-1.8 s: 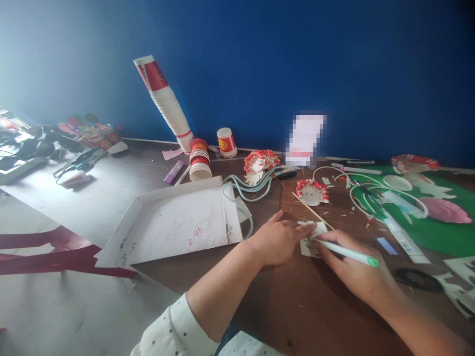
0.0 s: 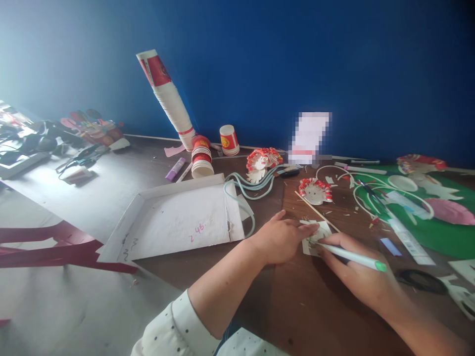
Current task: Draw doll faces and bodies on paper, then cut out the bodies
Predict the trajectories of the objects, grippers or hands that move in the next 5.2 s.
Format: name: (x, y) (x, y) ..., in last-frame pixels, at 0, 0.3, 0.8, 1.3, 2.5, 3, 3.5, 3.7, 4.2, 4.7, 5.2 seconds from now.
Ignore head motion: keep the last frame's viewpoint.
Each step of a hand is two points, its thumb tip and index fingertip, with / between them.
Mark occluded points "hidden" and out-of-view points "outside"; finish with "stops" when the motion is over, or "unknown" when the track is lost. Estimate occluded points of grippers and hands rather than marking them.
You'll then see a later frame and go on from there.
white pen with green end: (352, 256) (352, 257) (355, 261) (368, 254) (348, 258) (351, 260) stops
left hand: (292, 243)/(316, 226) (293, 244)/(316, 226) (292, 243)/(316, 227) (292, 243)/(317, 229) (319, 279)/(315, 264) (316, 277)/(313, 265) (313, 278)/(312, 258) (311, 278)/(312, 260) (315, 280)/(310, 269) (315, 280)/(311, 271) (314, 279)/(311, 265)
right hand: (322, 246)/(319, 245) (320, 246)/(318, 245) (324, 247)/(322, 247) (334, 242)/(334, 239) (331, 248)/(330, 247) stops

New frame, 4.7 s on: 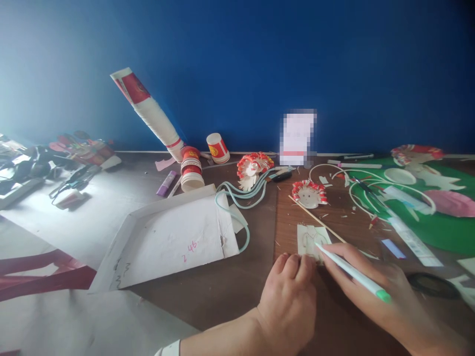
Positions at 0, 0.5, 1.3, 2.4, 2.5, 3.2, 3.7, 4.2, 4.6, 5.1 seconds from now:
white pen with green end: (352, 271) (351, 271) (351, 270) (372, 257) (370, 249) (356, 236) (338, 238) (340, 238) (347, 239) (341, 239)
left hand: (316, 293)/(311, 282) (315, 292)/(311, 275) (318, 291)/(318, 262) (325, 282)/(320, 262) (326, 283)/(322, 260) (329, 280)/(322, 257) (329, 282)/(319, 265) (333, 276)/(323, 250) (329, 269)/(321, 243) (334, 272)/(323, 245)
right hand: (330, 259)/(325, 255) (329, 259)/(325, 254) (328, 258)/(325, 255) (334, 246)/(333, 241) (332, 240)/(333, 237) (325, 227)/(325, 227) (316, 232)/(318, 231) (316, 231)/(318, 230) (321, 231)/(320, 227) (317, 233)/(317, 230)

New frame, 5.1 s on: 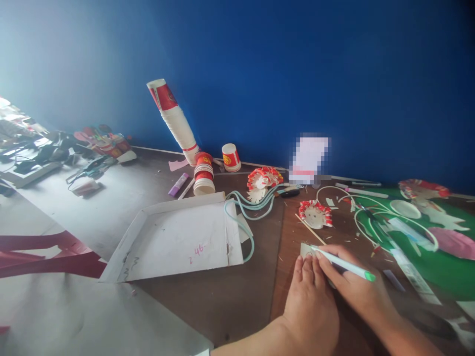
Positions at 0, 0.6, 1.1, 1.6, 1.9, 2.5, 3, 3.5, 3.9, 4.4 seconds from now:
left hand: (333, 295)/(325, 266) (333, 296)/(326, 266) (333, 295)/(327, 266) (333, 295)/(328, 266) (334, 295)/(328, 266) (333, 299)/(328, 270) (329, 297)/(320, 272) (332, 300)/(325, 272) (334, 299)/(326, 273) (334, 307)/(327, 278)
right hand: (321, 255)/(320, 251) (319, 254)/(320, 252) (319, 255)/(321, 254) (317, 255)/(319, 256) (317, 256)/(319, 256) (316, 255)/(318, 256) (315, 256)/(318, 257) (314, 259)/(318, 257) (314, 261)/(317, 262) (314, 263)/(317, 269)

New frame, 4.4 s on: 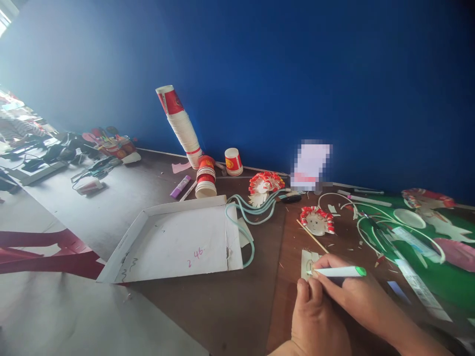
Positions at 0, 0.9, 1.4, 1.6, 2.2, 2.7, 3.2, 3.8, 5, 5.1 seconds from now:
white pen with green end: (338, 272) (352, 300) (347, 297) (347, 298) (361, 297) (350, 278) (336, 257) (335, 258) (332, 261) (332, 262)
left hand: (336, 319)/(329, 287) (334, 305)/(330, 276) (331, 320)/(323, 284) (324, 322)/(323, 280) (325, 326)/(321, 287) (330, 324)/(320, 289) (330, 326)/(320, 287) (333, 329)/(319, 292) (334, 330)/(320, 297) (333, 329)/(320, 300)
right hand: (316, 270)/(319, 277) (338, 285)/(323, 266) (336, 282)/(321, 264) (335, 280)/(321, 264) (332, 277)/(320, 266) (322, 269)/(323, 269) (314, 257)/(317, 261) (315, 260)/(315, 261) (313, 264)/(313, 267) (313, 265)/(313, 269)

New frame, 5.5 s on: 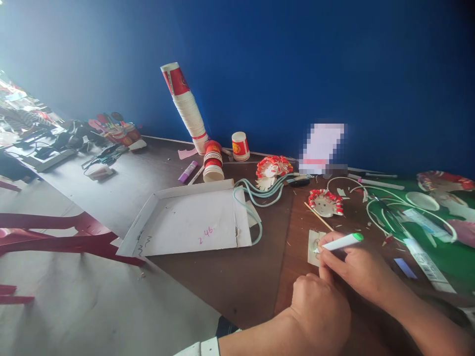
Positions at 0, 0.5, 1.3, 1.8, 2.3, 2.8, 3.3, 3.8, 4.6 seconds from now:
white pen with green end: (340, 243) (383, 250) (380, 264) (375, 265) (371, 265) (371, 264) (369, 265) (383, 275) (351, 262)
paper doll body cutout: (318, 245) (326, 247) (325, 247) (325, 248) (306, 245) (281, 233) stops
left hand: (337, 302)/(324, 284) (334, 300)/(329, 264) (322, 292)/(323, 268) (316, 293)/(322, 264) (301, 283)/(306, 257) (285, 266)/(286, 247) (300, 287)/(313, 261) (302, 289)/(313, 263) (306, 302)/(315, 262)
right hand: (322, 247)/(321, 252) (340, 241)/(337, 238) (359, 247)/(348, 238) (355, 249)/(345, 240) (352, 249)/(343, 240) (354, 250)/(343, 240) (353, 251)/(344, 240) (352, 252)/(344, 233) (329, 250)/(330, 250)

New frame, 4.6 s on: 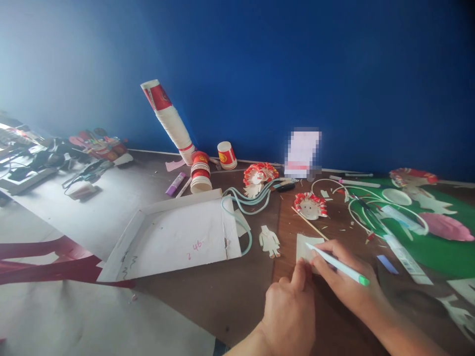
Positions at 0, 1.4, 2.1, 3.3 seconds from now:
white pen with green end: (337, 264) (333, 263) (333, 265) (388, 263)
left hand: (299, 309)/(305, 266) (302, 306)/(306, 266) (300, 306)/(306, 268) (296, 294)/(305, 266)
right hand: (316, 253)/(317, 253) (312, 254)/(314, 253) (312, 256)/(312, 255) (352, 242)/(353, 237)

